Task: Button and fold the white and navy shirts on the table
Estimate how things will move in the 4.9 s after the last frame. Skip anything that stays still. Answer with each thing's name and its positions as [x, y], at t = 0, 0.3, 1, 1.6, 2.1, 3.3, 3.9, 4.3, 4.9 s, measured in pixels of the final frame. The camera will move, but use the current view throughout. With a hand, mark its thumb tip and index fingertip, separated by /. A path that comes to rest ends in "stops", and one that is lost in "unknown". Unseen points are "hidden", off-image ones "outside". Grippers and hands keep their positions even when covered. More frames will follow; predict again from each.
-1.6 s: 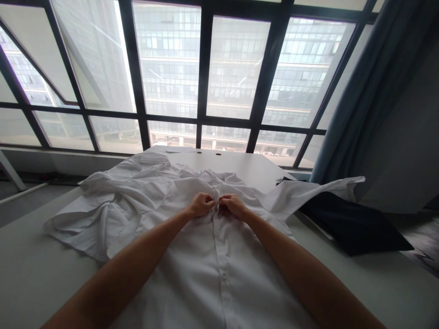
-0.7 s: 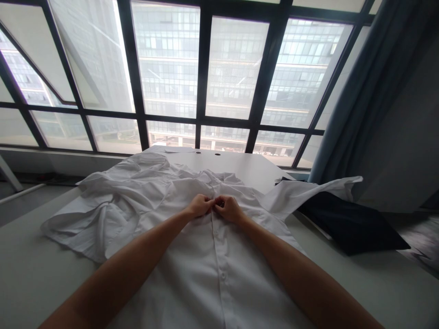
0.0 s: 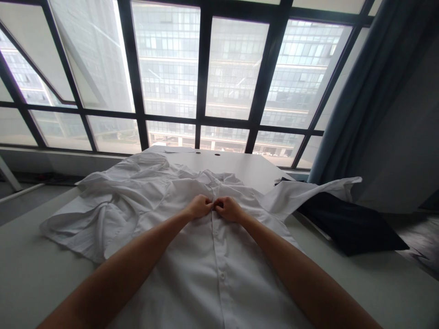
left hand: [217, 204]/[208, 213] [215, 205]/[209, 213] [213, 206]/[208, 211] [212, 207]/[208, 210] [214, 204]/[208, 208] [215, 199]/[212, 204] [218, 200]/[211, 207] [214, 202]/[213, 206] [207, 215]/[206, 203]
right hand: [217, 207]/[212, 209] [215, 207]/[214, 210] [214, 208]/[214, 210] [213, 208]/[213, 211] [215, 207]/[211, 207] [216, 199]/[218, 205] [215, 202]/[215, 203] [214, 199]/[218, 205] [225, 206]/[228, 199]

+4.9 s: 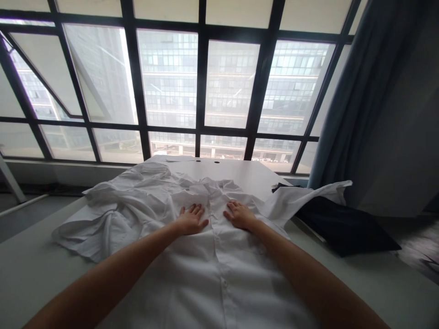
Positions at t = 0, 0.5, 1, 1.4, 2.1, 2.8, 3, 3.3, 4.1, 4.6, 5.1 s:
white button-up shirt: [218, 254] [214, 237] [214, 237] [214, 236] [215, 239] [215, 242] stops
left hand: [207, 221]/[206, 210] [196, 192]/[199, 185] [197, 199]/[198, 200] [197, 193]/[195, 195] [196, 183]/[194, 193] unknown
right hand: [224, 213]/[227, 206] [217, 192]/[211, 180] [209, 192]/[215, 200] [205, 205]/[208, 203] [203, 200]/[207, 204] [204, 199]/[207, 204] [204, 201]/[208, 206] [205, 202]/[208, 206] [225, 187]/[224, 179] [229, 194]/[223, 189] [221, 187]/[222, 189]

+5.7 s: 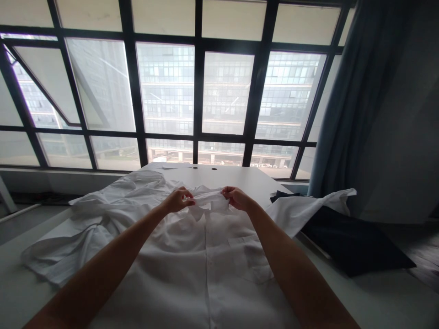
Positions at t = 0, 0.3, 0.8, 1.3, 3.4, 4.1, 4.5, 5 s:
left hand: [196, 204]/[192, 200] [196, 201]/[193, 197] [196, 200]/[197, 193] [197, 193]/[196, 193] [185, 195]/[187, 197] [216, 206]/[215, 209] [212, 214]/[212, 215] [219, 216]/[214, 216]
right hand: [223, 196]/[224, 193] [226, 196]/[218, 190] [206, 196]/[204, 197] [197, 205]/[196, 207] [225, 208]/[220, 207] [225, 202]/[221, 202] [221, 201]/[224, 203] unknown

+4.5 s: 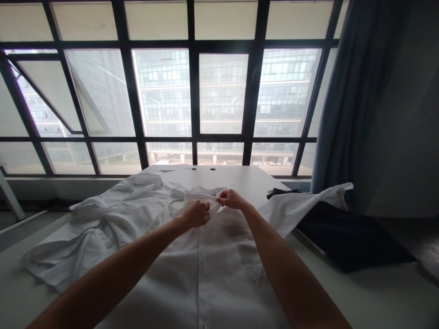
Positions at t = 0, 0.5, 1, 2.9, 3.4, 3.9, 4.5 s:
white button-up shirt: [203, 260] [203, 259] [203, 260] [203, 258] [203, 246] [207, 244] [206, 263]
left hand: [206, 214]/[206, 215] [213, 216]/[208, 216] [211, 220]/[210, 214] [178, 212]/[179, 213] [168, 187]/[164, 189] [188, 192]/[184, 189] [186, 221]/[184, 212]

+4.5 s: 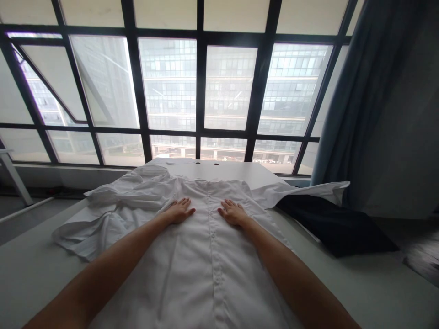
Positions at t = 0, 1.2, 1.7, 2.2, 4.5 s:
white button-up shirt: [213, 247] hidden [209, 233] stops
right hand: [219, 208]/[222, 202] [224, 202]/[225, 203] [224, 201]/[225, 203] unknown

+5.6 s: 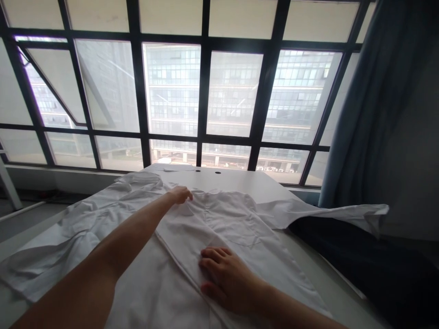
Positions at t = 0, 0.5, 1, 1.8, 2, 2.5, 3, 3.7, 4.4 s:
white button-up shirt: [209, 256] [209, 260] [208, 259] [208, 270] [208, 274] [205, 270] [207, 268] [199, 307] [201, 320]
left hand: [186, 199]/[192, 200] [186, 195]/[189, 194] [190, 205]/[185, 199] [189, 218]/[181, 209] [183, 223]/[179, 213] [183, 221]/[180, 212] [184, 221]/[181, 213] [179, 236]/[178, 228] [166, 251]/[156, 246]
right hand: [200, 288]/[198, 268] [204, 291]/[197, 267] [204, 291]/[198, 267] [200, 288]/[197, 263] [199, 291]/[197, 266] [273, 207]/[280, 207] [303, 180]/[310, 174] [209, 294]/[199, 270] [211, 294]/[202, 269]

